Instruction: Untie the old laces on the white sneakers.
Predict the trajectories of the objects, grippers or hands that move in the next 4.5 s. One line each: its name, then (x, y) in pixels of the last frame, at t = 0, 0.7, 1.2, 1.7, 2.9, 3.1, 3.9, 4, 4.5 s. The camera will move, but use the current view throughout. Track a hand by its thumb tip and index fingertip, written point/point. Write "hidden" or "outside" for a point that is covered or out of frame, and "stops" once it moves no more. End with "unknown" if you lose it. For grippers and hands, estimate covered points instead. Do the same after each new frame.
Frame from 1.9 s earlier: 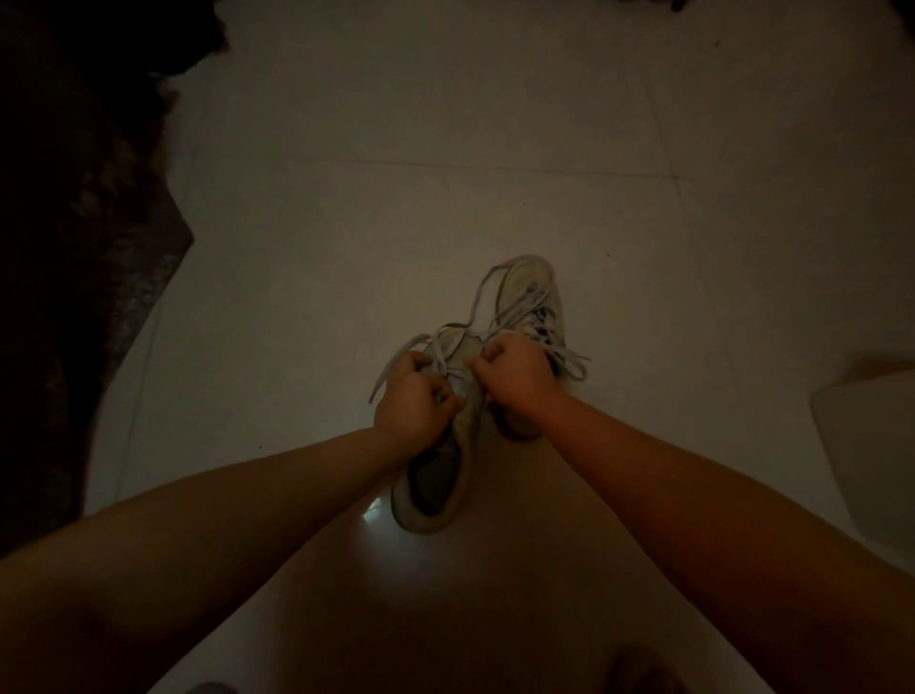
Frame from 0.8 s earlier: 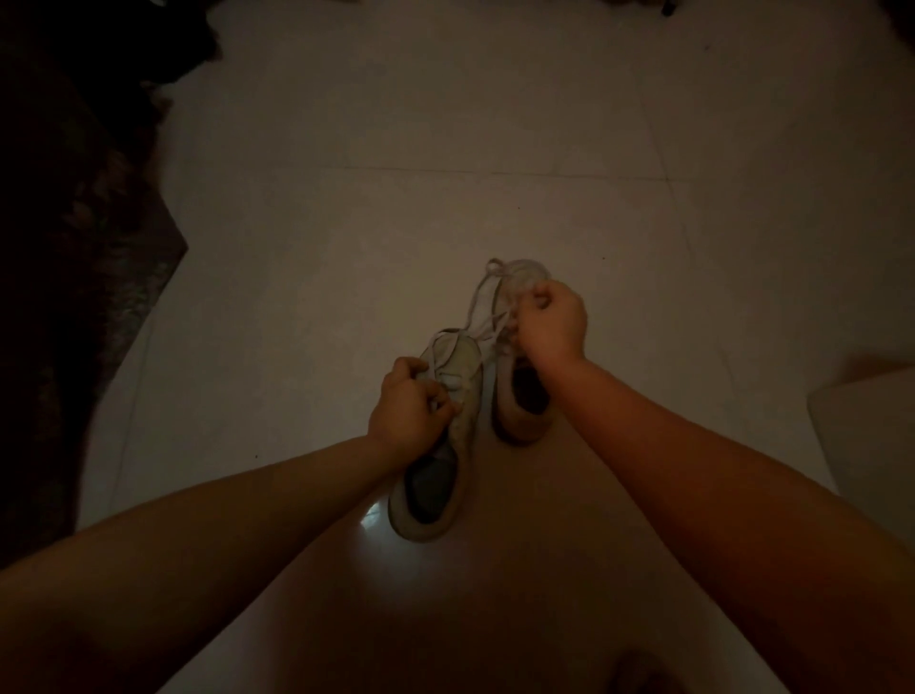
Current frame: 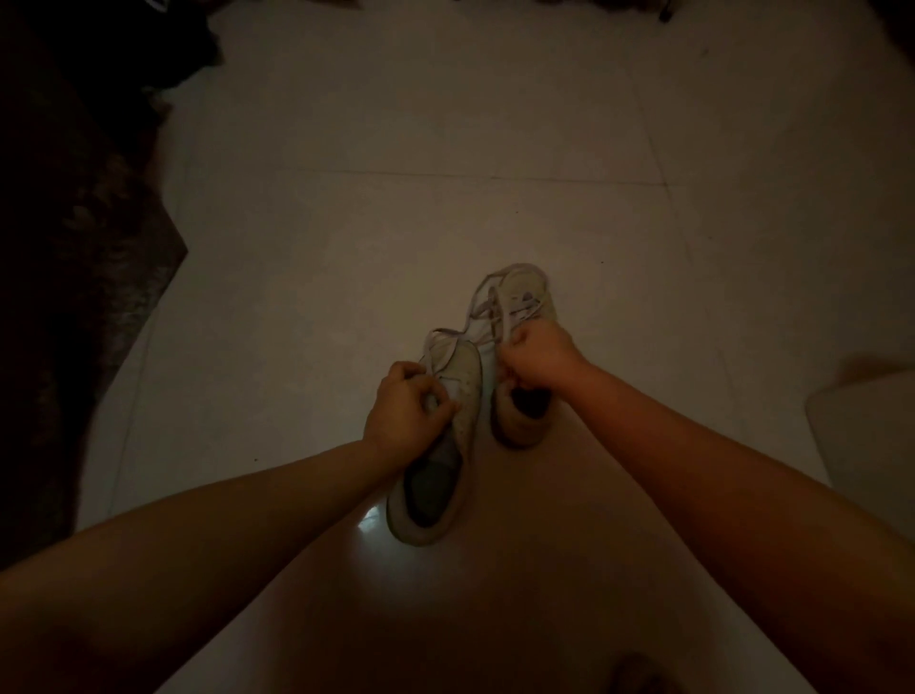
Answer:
old grey shoelace: (482, 325) (460, 331) (461, 333) (465, 330) (474, 322) (478, 326) (478, 317) (478, 323) (489, 321)
left hand: (457, 402)/(446, 403) (434, 384)/(427, 383) (454, 402)/(432, 383) (455, 402)/(434, 385) (458, 404)/(444, 375) (458, 403)/(444, 375) (456, 400)/(445, 374) stops
right hand: (502, 344)/(507, 360) (459, 364)/(451, 356) (474, 337)/(471, 343) (471, 335)/(461, 330) (479, 333)/(471, 330) (470, 354)/(469, 350) (469, 354)/(455, 337) (474, 356)/(471, 354) (561, 264)/(555, 266)

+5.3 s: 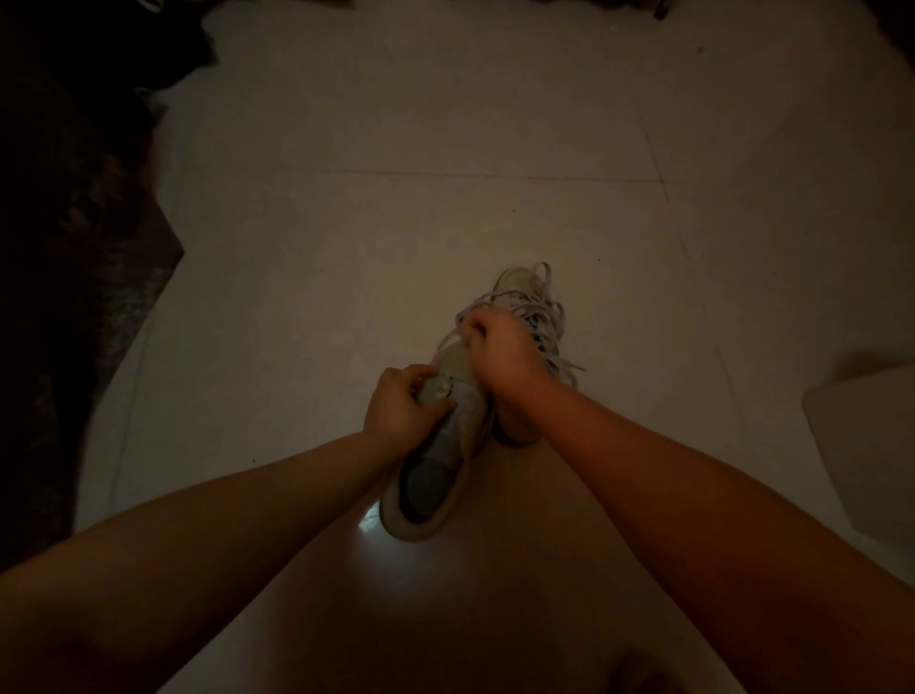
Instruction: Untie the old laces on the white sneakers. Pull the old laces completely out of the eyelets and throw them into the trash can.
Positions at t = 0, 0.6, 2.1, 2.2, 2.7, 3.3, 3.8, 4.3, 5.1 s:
white sneaker: (439, 441) (440, 441) (459, 435) stops
white sneaker: (525, 355) (525, 355) (525, 355) (525, 355) (525, 355) (525, 355) (532, 365) (524, 373) (525, 399)
old grey shoelace: (490, 312) (491, 320) (604, 297) (656, 297) (732, 292) (655, 353) (641, 359) stops
old grey shoelace: (546, 345) (546, 345) (546, 345) (546, 345) (546, 345) (546, 345) (544, 352) (544, 360) (541, 382)
left hand: (452, 399)/(435, 369) (448, 386)/(431, 372) (562, 278)/(594, 282) (630, 291)/(657, 301) (648, 354)/(688, 368) (567, 398)/(547, 419) (542, 404)/(566, 393) (520, 381)/(538, 374) (528, 392)/(529, 351)
right hand: (474, 327)/(466, 338) (486, 358)/(485, 358) (578, 290)/(560, 286) (639, 242)/(588, 254) (776, 200)/(755, 240) (644, 339)/(643, 338) (563, 375)/(557, 372) (576, 379)/(585, 380) (564, 395)/(560, 382)

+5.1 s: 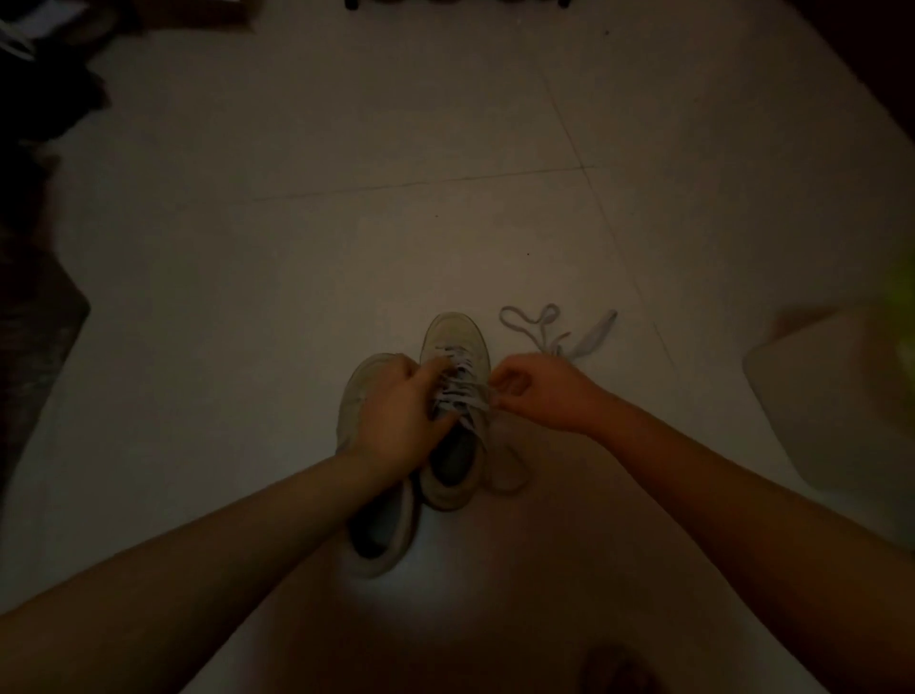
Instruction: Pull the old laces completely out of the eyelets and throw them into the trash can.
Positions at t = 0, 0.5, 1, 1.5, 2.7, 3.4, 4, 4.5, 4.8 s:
left hand: (455, 402)/(452, 360) (447, 379)/(438, 390) (450, 426)/(450, 401) (461, 390)/(459, 401) (362, 344)/(319, 318) (484, 438)/(457, 457) (474, 454)/(452, 449) stops
right hand: (494, 399)/(490, 386) (469, 416)/(458, 408) (469, 424)/(462, 417) (459, 408)/(463, 398) (534, 443)/(552, 414) (472, 406)/(479, 423) (470, 402)/(477, 400) (473, 362)/(486, 368) (481, 393)/(488, 396)

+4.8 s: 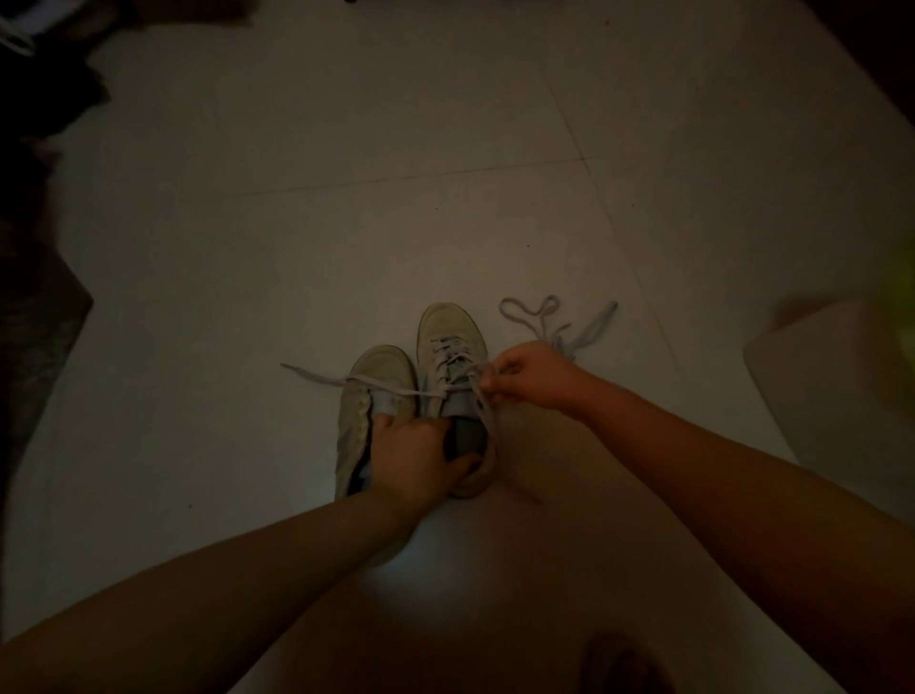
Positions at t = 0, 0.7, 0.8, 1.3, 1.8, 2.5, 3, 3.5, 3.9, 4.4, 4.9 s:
old grey shoelace: (455, 381) (460, 377) (460, 375) (459, 373) (460, 370) (447, 370) (450, 368) (448, 368) (459, 363) stops
left hand: (478, 446)/(452, 435) (479, 442)/(451, 434) (478, 443)/(452, 438) (480, 442)/(446, 414) (462, 425)/(430, 403) (447, 402)/(428, 405) (440, 403)/(435, 389) (445, 399)/(435, 385) (447, 400)/(438, 371) (446, 400)/(431, 392) (448, 402)/(434, 372)
right hand: (481, 382)/(489, 385) (516, 323)/(514, 331) (492, 346)/(497, 359) (485, 367)/(493, 377) (511, 383)/(525, 396) (451, 385)/(437, 379) (484, 349)/(469, 351) (446, 354)/(444, 370) (481, 320)/(482, 338) (453, 330)/(452, 349) (468, 317)/(466, 306)

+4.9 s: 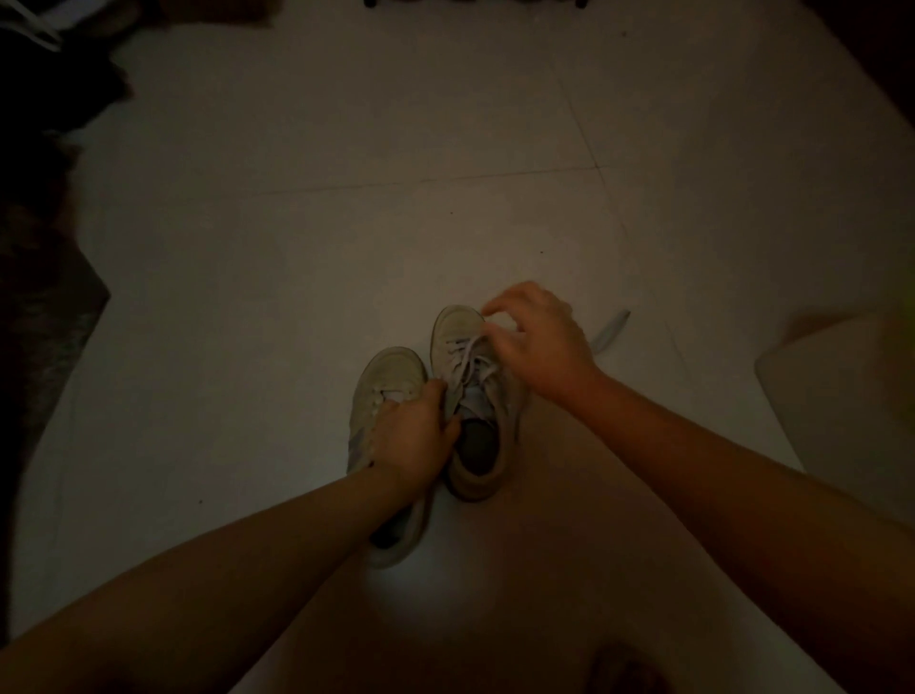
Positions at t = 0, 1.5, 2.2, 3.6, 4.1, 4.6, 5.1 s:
left hand: (461, 406)/(448, 375) (458, 401)/(448, 375) (450, 373)/(441, 394) (461, 385)/(442, 399) (455, 384)/(440, 402) (457, 386)/(440, 405) (459, 387)/(444, 409)
right hand: (485, 322)/(482, 311) (463, 291)/(450, 287) (521, 405)/(532, 411) (465, 371)/(461, 353) (477, 341)/(488, 361) (489, 288)/(486, 302) (477, 365)/(476, 368)

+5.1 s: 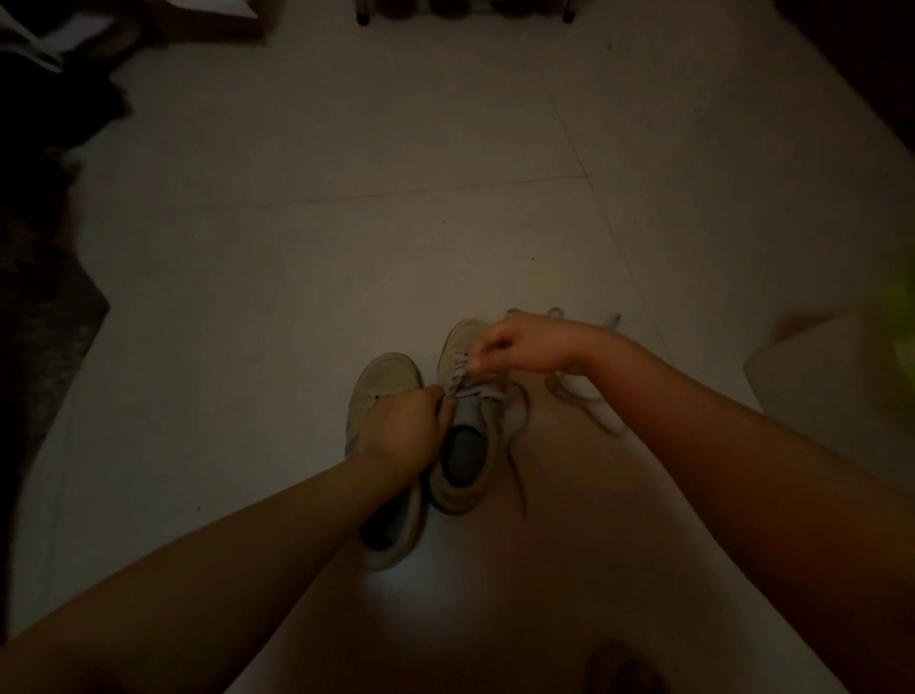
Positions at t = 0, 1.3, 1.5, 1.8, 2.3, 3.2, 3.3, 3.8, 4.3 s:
old grey shoelace: (476, 382) (482, 369) (489, 374) (491, 377) (488, 373) (494, 378) stops
left hand: (453, 391)/(439, 413) (459, 391)/(443, 407) (492, 407)/(471, 418) (495, 413)/(479, 417) (487, 420)/(480, 433) stops
right hand: (469, 369)/(468, 372) (480, 298)/(488, 291) (513, 357)/(516, 372) (499, 409)/(497, 418) (504, 367)/(509, 373) (493, 396)/(508, 412) (489, 393)/(503, 409) (547, 348)/(546, 355) (505, 385)/(510, 396)

